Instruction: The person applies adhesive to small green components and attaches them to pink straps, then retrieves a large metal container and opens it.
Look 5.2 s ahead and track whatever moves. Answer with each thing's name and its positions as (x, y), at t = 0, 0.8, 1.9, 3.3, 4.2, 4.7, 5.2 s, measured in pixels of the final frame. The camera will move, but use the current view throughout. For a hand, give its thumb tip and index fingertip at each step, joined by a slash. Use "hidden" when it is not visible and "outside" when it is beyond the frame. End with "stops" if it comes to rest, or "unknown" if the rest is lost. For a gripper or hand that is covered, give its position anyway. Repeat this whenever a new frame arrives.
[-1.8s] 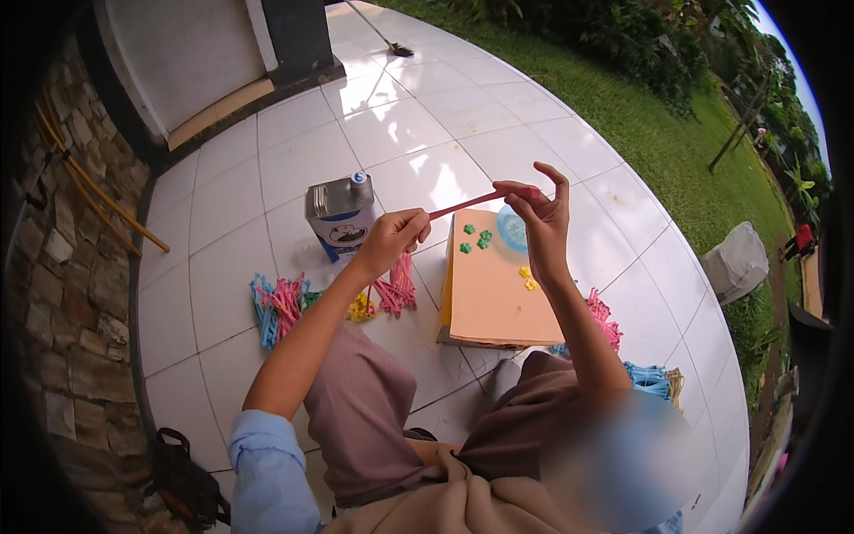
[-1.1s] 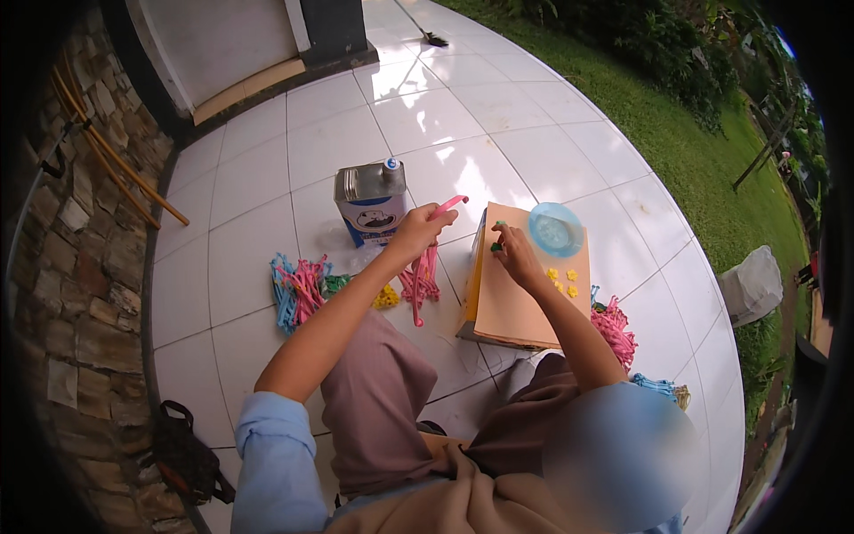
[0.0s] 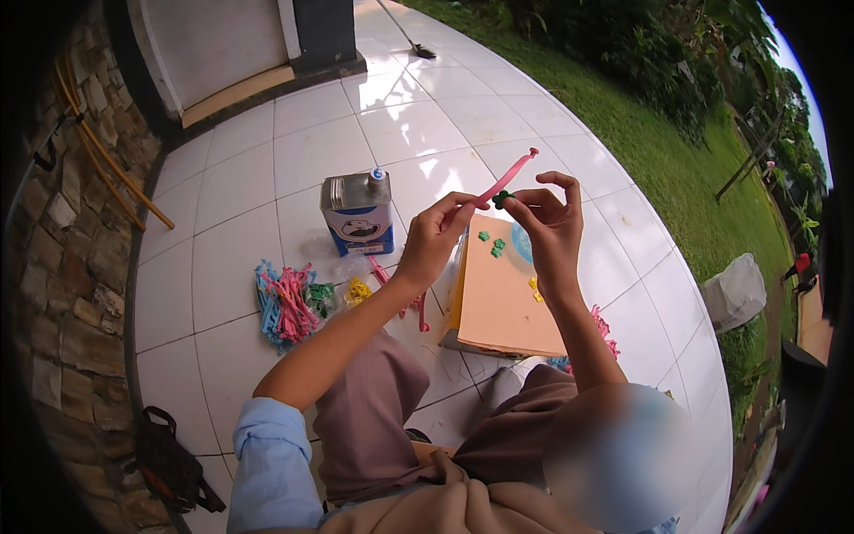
pink plastic strap: (486, 196) (491, 199) (495, 200) (287, 271) hidden hidden hidden
pair of pink plastic straps: hidden hidden hidden (379, 279) (374, 212) (472, 213) (461, 249)
left hand: (475, 207)/(482, 208) (483, 207)/(488, 201) (485, 211)/(482, 212) (299, 272)/(289, 267) (371, 217)/(374, 216) (472, 237)/(470, 222) (445, 204)/(451, 219)
right hand: (507, 199)/(537, 180) (500, 195)/(531, 183) (493, 197)/(533, 172) (342, 278)/(337, 268) (444, 202)/(464, 178) (522, 175)/(522, 146) (570, 214)/(573, 196)

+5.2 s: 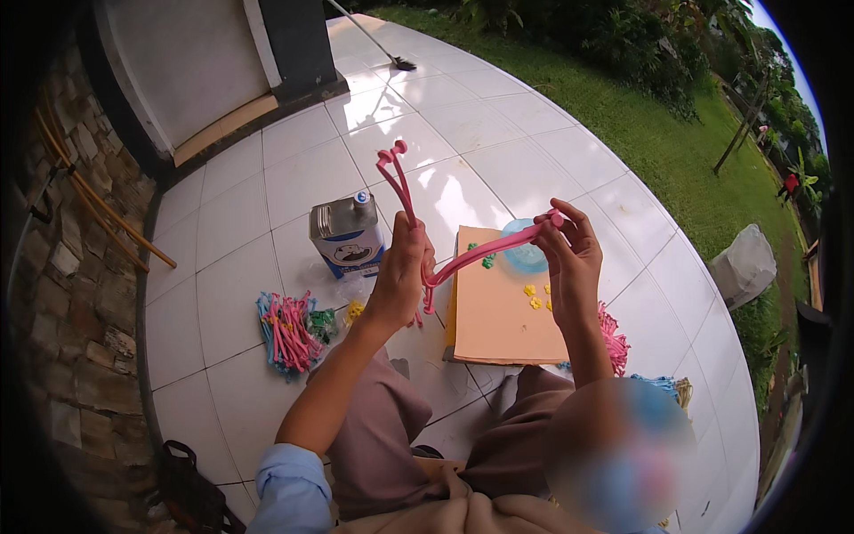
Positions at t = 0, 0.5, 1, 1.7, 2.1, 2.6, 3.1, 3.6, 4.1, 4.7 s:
pair of pink plastic straps: (434, 271) (415, 288) (416, 265) (403, 255) (428, 260) (424, 258) (424, 254) (460, 263) (450, 258) (463, 272)
yellow plastic flower: (530, 290) (530, 290) (530, 290) (530, 290) (530, 290) (531, 288) (533, 286) (534, 285) (534, 244) (509, 254)
left hand: (414, 227)/(425, 239) (379, 207)/(380, 219) (425, 275)/(423, 273) (405, 229)/(407, 235) (433, 269)/(422, 264) (436, 263)/(411, 269) (437, 268)/(421, 272) (471, 275)/(454, 281) (480, 253)/(441, 264) (493, 271)/(459, 287)
right hand: (547, 219)/(551, 199) (552, 227)/(556, 197) (474, 285)/(481, 222) (524, 240)/(525, 220) (529, 248)/(533, 223) (532, 299)/(523, 297) (494, 295)/(488, 285) (529, 299)/(529, 287) (538, 246)/(539, 230) (507, 256)/(543, 242)

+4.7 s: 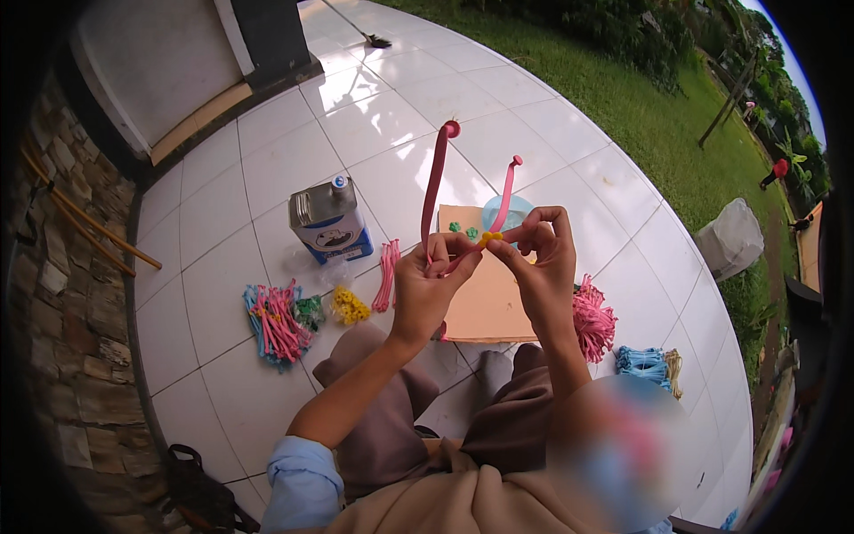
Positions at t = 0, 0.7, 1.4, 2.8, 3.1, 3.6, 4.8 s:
pair of pink plastic straps: (443, 260) (442, 256) (413, 236) (416, 248) (401, 249) (396, 242) (431, 260)
yellow plastic flower: (490, 239) (489, 248) (461, 220) hidden hidden hidden hidden
left hand: (474, 256)/(441, 274) (476, 264)/(439, 276) (449, 231)/(417, 246) (407, 238)/(409, 255) (382, 221)/(398, 232) (400, 230)/(409, 246) (448, 247)/(453, 244)
right hand: (488, 242)/(525, 226) (488, 250)/(528, 217) (494, 219)/(524, 183) (468, 261)/(463, 239) (442, 292)/(438, 278) (470, 244)/(467, 235) (468, 237)/(497, 210)

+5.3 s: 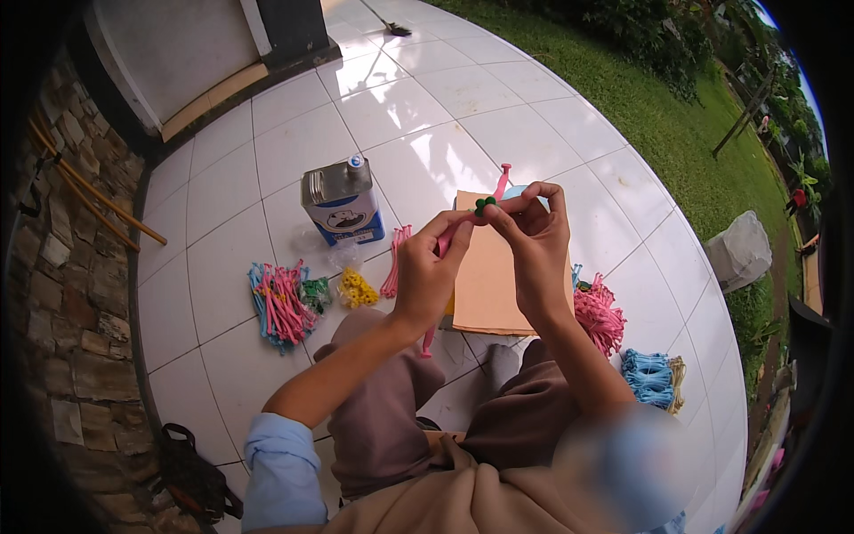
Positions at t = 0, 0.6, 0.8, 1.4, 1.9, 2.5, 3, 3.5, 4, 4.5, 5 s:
pair of pink plastic straps: (450, 236) (451, 235) (448, 233) (451, 206) (319, 240) (277, 286) (281, 262) stops
pair of pink plastic straps: hidden hidden hidden hidden hidden (370, 258) (397, 253) (411, 247) (392, 180) (423, 230) (465, 234)
green plastic flower: (484, 207) (485, 209) (474, 209) (485, 179) (299, 205) hidden hidden hidden hidden hidden hidden
left hand: (468, 226)/(475, 220) (464, 228)/(468, 218) (457, 229)/(462, 213) (434, 218)/(438, 202) (297, 242)/(298, 216) (255, 277)/(262, 268) (396, 266)/(401, 257) (403, 264)/(401, 248) (393, 192)/(397, 174) (410, 195)/(446, 225) (469, 246)/(449, 236)
right hand: (488, 207)/(521, 196) (479, 213)/(514, 194) (476, 211)/(512, 180) (497, 173)/(521, 156) (321, 239)/(319, 189) (288, 288)/(284, 280) (414, 275)/(423, 265) (416, 262)/(425, 250) (448, 174)/(442, 154) (563, 201)/(577, 188) (500, 227)/(505, 197)

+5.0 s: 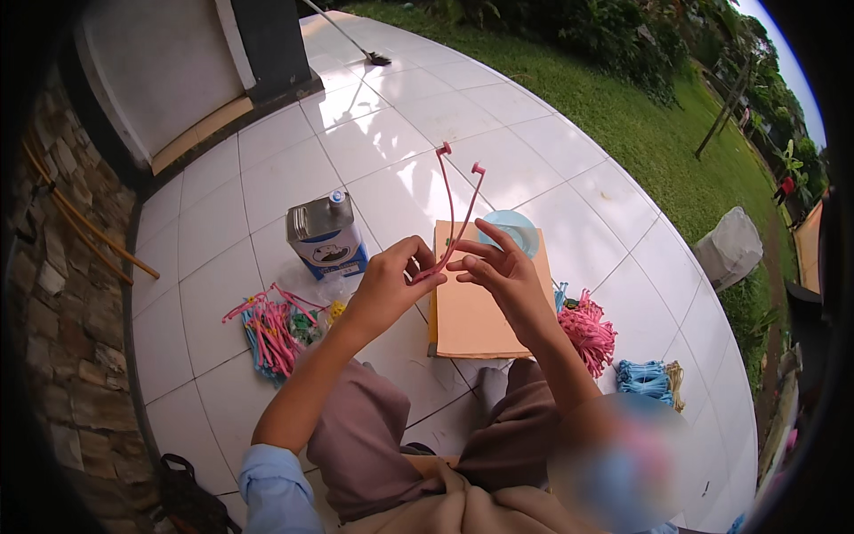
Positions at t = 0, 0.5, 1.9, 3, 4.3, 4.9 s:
pair of pink plastic straps: (438, 266) (403, 263) (427, 262) (400, 225) (431, 252) (425, 253)
green plastic flower: hidden hidden hidden (469, 213) (461, 234) (450, 243)
left hand: (445, 276)/(424, 267) (400, 223)/(416, 227) (422, 255)/(427, 270) (405, 222)/(417, 236) (446, 245)/(454, 256) (439, 246)/(443, 259)
right hand: (472, 256)/(479, 225) (460, 266)/(459, 247) (530, 243)/(536, 220) (481, 216)/(475, 207) (466, 240)/(470, 219) (464, 238)/(471, 206)

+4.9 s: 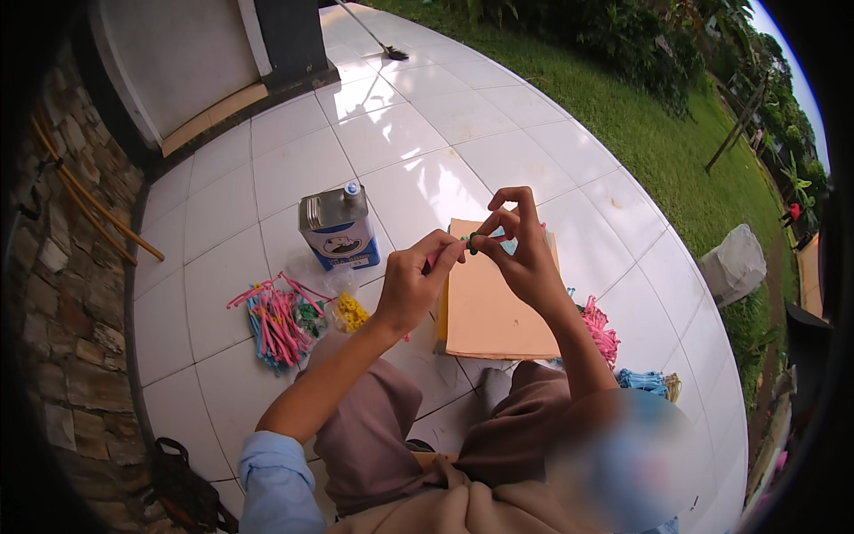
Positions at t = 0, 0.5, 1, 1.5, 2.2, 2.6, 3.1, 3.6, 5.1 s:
pair of pink plastic straps: (447, 251) (406, 241) (448, 267) (451, 257) (414, 235) (447, 230) (466, 215) (476, 240) (406, 245)
green plastic flower: (474, 243) (418, 174) hidden hidden (413, 269) (410, 303) hidden hidden (403, 292)
yellow plastic flower: (528, 298) (528, 298) (528, 298) (528, 298) (528, 298) (527, 297) (551, 229) (538, 232) (454, 245)
left hand: (460, 245)/(463, 258) (402, 209)/(399, 206) (437, 268)/(472, 247) (443, 265)/(443, 253) (421, 215)/(425, 232) (446, 226)/(447, 223) (478, 218)/(468, 222) (508, 239)/(480, 240) (414, 261)/(403, 229)
right hand: (485, 239)/(493, 207) (432, 309)/(423, 267) (472, 263)/(479, 229) (518, 252)/(527, 220) (534, 243)/(541, 219) (525, 301)/(530, 289) (558, 233)/(560, 228) (543, 234)/(570, 203) (468, 228)/(479, 205)

